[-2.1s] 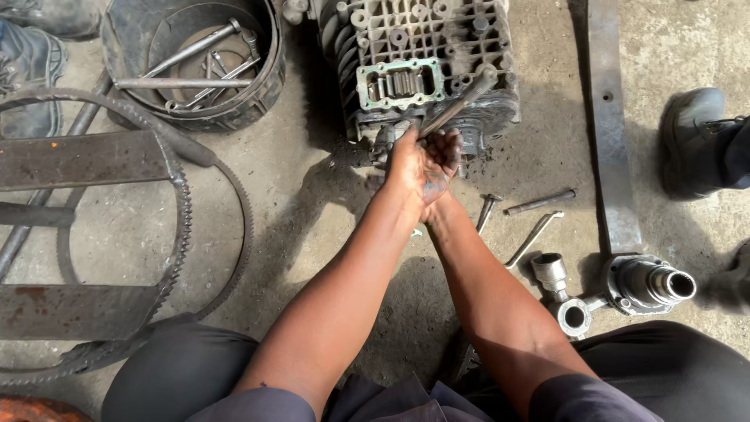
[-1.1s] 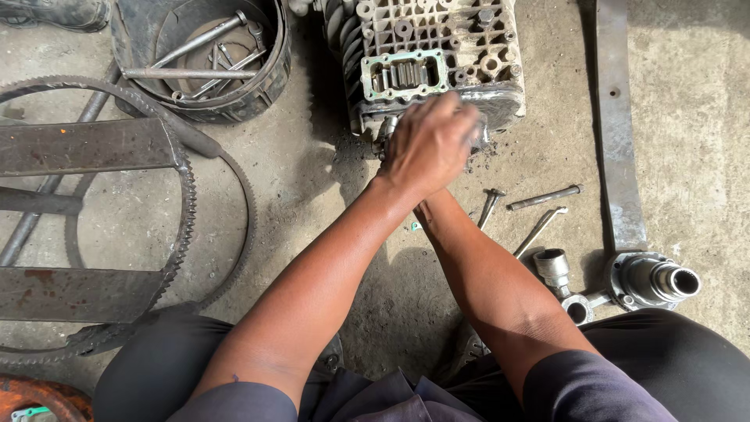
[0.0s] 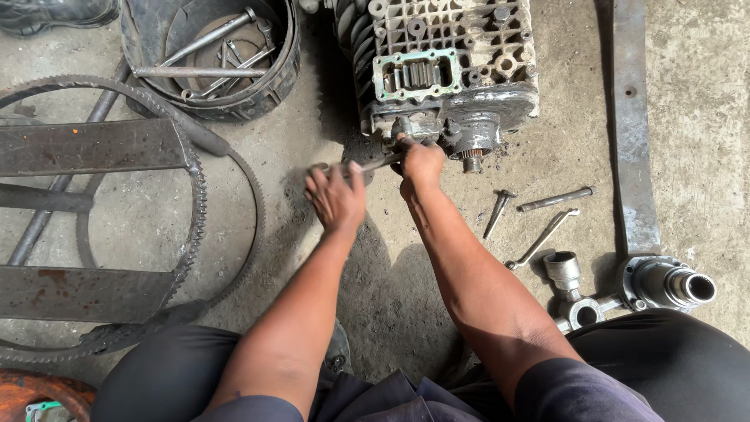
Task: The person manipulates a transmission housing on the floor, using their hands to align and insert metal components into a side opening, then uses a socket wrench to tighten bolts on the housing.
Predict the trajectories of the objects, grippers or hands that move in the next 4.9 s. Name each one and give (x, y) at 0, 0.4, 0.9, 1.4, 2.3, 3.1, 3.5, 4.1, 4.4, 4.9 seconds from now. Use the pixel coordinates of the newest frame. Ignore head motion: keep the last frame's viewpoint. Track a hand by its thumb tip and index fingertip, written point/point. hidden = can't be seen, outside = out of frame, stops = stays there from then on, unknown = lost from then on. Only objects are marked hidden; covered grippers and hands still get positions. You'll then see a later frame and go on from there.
L-shaped socket wrench: (366, 166) (396, 156) (457, 161) (456, 118) (362, 159) (447, 143) (360, 185) (444, 156) (448, 144) (393, 140)
left hand: (354, 169)/(334, 169) (402, 177)/(414, 187) (439, 148)/(461, 159) (423, 108)/(458, 127) (381, 140)/(397, 148) (404, 141)/(413, 147) (402, 161)/(418, 166) (398, 136)/(393, 135) (399, 134)/(394, 139) (364, 136)/(385, 141)
right hand: (406, 136)/(406, 142) (384, 179)/(394, 161) (370, 126)/(368, 110) (547, 67)/(497, 81) (291, 174)/(302, 158) (485, 110)/(491, 115) (307, 179)/(306, 159) (494, 140)/(484, 146) (483, 121)/(485, 122) (377, 130)/(376, 135)

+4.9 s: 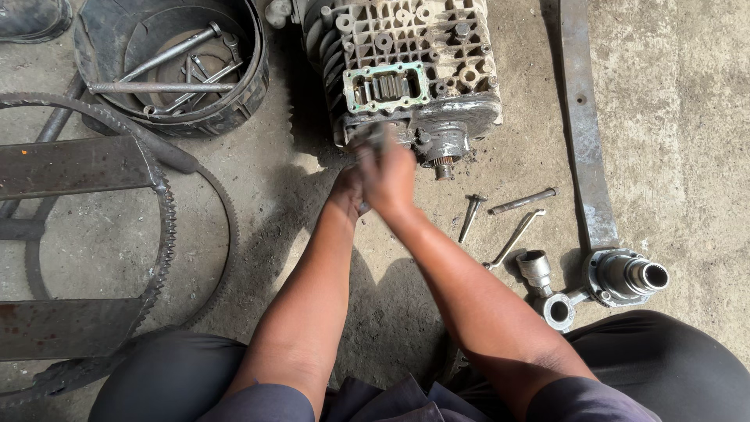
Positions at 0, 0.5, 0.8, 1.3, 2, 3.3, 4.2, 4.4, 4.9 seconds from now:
L-shaped socket wrench: (380, 147) (425, 166) (432, 157) (340, 178) (424, 168) (420, 136) (335, 174) (399, 151) (425, 172)
left hand: (350, 143)/(371, 148) (390, 152)/(383, 154) (385, 148)/(384, 152) (345, 155)/(381, 158) (385, 147)/(378, 152) (386, 167)/(392, 169) (367, 162)/(386, 172) (384, 160)/(388, 168) (395, 153)/(382, 159)
right hand: (365, 137)/(363, 142) (471, 157)/(459, 155) (472, 136)/(465, 146) (312, 185)/(319, 176) (464, 161)/(454, 160) (423, 114)/(419, 121) (304, 176)/(321, 170) (401, 123)/(397, 126) (468, 167)/(456, 168)

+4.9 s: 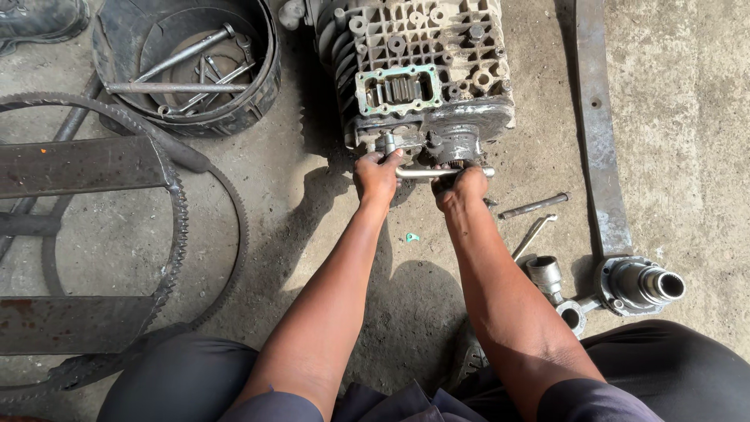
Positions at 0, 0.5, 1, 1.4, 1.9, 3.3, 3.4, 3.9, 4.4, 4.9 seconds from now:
L-shaped socket wrench: (429, 172) (437, 169) (393, 158) (440, 165) (433, 167) (444, 160) (435, 167) (439, 159) (348, 193) (387, 179)
left hand: (399, 152)/(386, 158) (398, 156)/(393, 165) (376, 160)/(392, 175) (404, 160)/(403, 165) (400, 152)/(394, 161) (408, 155)/(412, 167) (405, 157)/(407, 164) (395, 149)/(397, 161) (381, 159)/(398, 169) (371, 158)/(383, 166)
right hand: (472, 167)/(460, 168) (467, 154)/(462, 152) (381, 147)/(381, 149) (486, 152)/(473, 154) (463, 156)/(453, 159) (479, 141)/(467, 147) (472, 150)/(459, 153) (449, 147)/(438, 155) (345, 197)/(350, 194) (403, 162)/(393, 171)

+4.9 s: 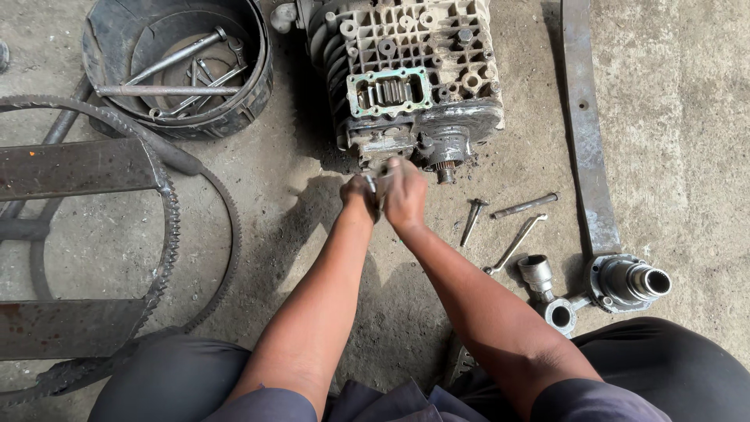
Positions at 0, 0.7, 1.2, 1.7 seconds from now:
L-shaped socket wrench: (380, 182) (414, 173) stops
left hand: (363, 161)/(376, 169) (379, 145)/(377, 146) stops
right hand: (394, 163)/(385, 173) (439, 165)/(425, 164) (432, 171)/(420, 173) (432, 172)/(420, 170)

